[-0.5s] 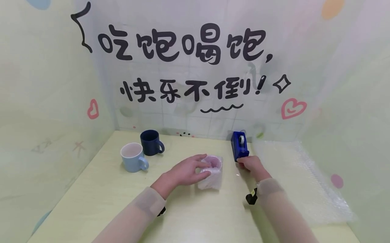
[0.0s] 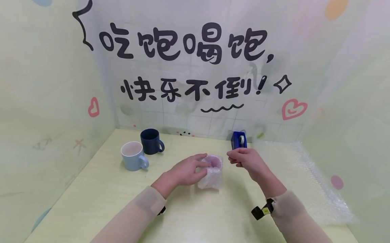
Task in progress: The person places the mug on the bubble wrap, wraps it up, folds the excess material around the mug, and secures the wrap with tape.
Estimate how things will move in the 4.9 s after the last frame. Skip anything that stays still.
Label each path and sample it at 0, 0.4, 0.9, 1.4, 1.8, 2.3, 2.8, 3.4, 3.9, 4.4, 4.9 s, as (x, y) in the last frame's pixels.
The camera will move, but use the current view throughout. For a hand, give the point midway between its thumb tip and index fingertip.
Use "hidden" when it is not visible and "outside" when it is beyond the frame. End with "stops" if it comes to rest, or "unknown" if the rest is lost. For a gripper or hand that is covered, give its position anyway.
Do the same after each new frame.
strip of clear tape: (227, 156) (211, 157) (209, 157) (208, 158) hidden hidden hidden hidden hidden hidden hidden
left hand: (203, 168) (203, 166) (206, 170) (206, 170) (207, 170) (207, 171) (208, 170) (208, 167) (199, 152) (197, 160) (195, 172)
right hand: (221, 155) (207, 156) (206, 151) (205, 155) (208, 154) (204, 157) (205, 157) (206, 155) (205, 181) (215, 185) (221, 180)

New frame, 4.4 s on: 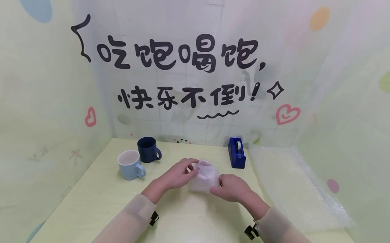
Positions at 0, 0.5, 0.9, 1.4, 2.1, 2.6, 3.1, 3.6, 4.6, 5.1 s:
pink mug wrapped in bubble wrap: (205, 178) (207, 178) (208, 166) (212, 151) (214, 145) stops
clear bubble wrap sheet: (295, 187) (295, 187) (295, 187) (295, 187) (295, 187) (295, 187) (295, 187) (296, 185) (250, 177) (207, 202)
left hand: (194, 166) (192, 177) (194, 166) (200, 155) (202, 150) (194, 159) (180, 175) (181, 180) (172, 165) (176, 198)
right hand: (211, 191) (218, 185) (216, 175) (217, 158) (214, 154) (222, 158) (261, 188) (265, 189) (235, 200) (218, 229)

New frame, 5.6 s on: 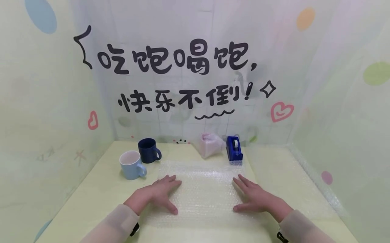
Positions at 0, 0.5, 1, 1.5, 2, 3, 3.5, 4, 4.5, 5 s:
light blue mug: (131, 165) (131, 165) (131, 165) (131, 165) (134, 166) (205, 176) (210, 178) stops

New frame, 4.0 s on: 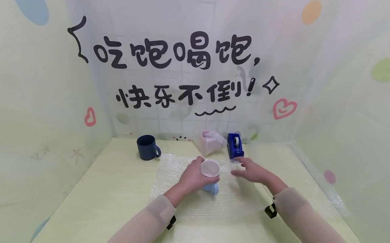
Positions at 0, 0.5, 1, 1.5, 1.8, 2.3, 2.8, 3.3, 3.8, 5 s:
clear bubble wrap sheet: (204, 191) (204, 192) (204, 193) (204, 194) (203, 194) (201, 194) (195, 193) (194, 192) (200, 196) (207, 202)
left hand: (207, 171) (206, 171) (206, 172) (206, 171) (207, 172) (205, 172) (165, 157) (158, 161) (184, 164) (195, 175)
right hand: (227, 167) (237, 167) (226, 164) (212, 168) (211, 169) (214, 171) stops

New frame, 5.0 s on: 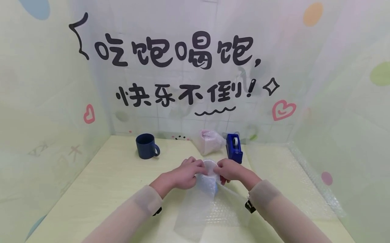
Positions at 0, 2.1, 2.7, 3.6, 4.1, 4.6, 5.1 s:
clear bubble wrap sheet: (205, 202) (209, 202) (214, 195) (208, 188) stops
left hand: (195, 175) (199, 179) (199, 180) (194, 178) (199, 167) (198, 175) (201, 178)

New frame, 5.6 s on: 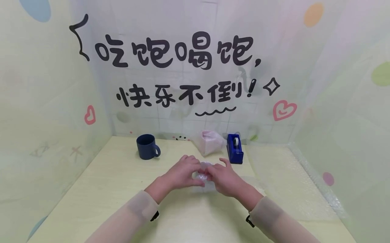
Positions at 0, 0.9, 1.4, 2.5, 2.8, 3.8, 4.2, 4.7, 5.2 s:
clear bubble wrap sheet: (207, 186) (215, 186) (214, 187) (209, 195) (208, 195) (207, 194) (206, 194) (207, 191) (206, 190)
right hand: (203, 176) (210, 173) (210, 172) (204, 175) (203, 176) (211, 212) (203, 222) (198, 223) (202, 214)

